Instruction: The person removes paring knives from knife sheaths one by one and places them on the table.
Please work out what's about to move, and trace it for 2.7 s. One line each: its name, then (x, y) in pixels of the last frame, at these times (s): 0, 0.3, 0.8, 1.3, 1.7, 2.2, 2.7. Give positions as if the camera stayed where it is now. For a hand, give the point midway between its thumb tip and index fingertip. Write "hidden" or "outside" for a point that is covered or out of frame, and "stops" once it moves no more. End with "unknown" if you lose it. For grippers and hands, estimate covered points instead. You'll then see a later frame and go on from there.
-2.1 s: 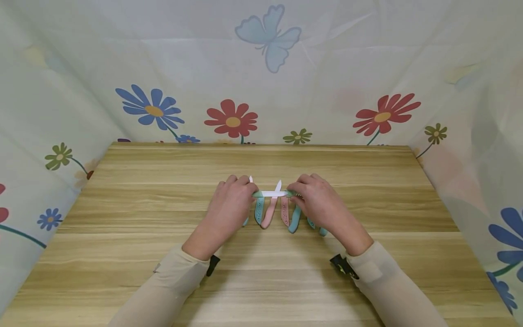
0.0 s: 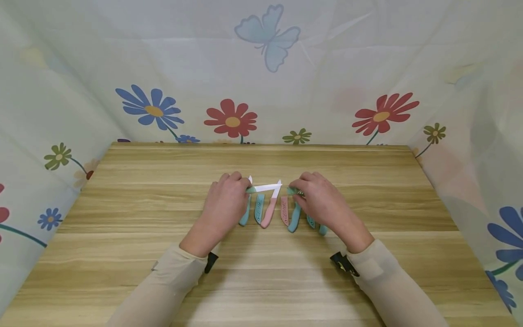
green-handled paring knife with white blade: (256, 189) (252, 188) (244, 184) (234, 184) (228, 183) (222, 185) (220, 190)
green knife sheath: (294, 192) (293, 190) (288, 188) (274, 186) (260, 185) (248, 194) (237, 198)
left hand: (244, 190) (241, 191) (232, 189) (225, 191) (220, 190) (215, 191) (213, 193)
right hand: (286, 192) (285, 190) (279, 188) (264, 185) (252, 182) (237, 180) (229, 185)

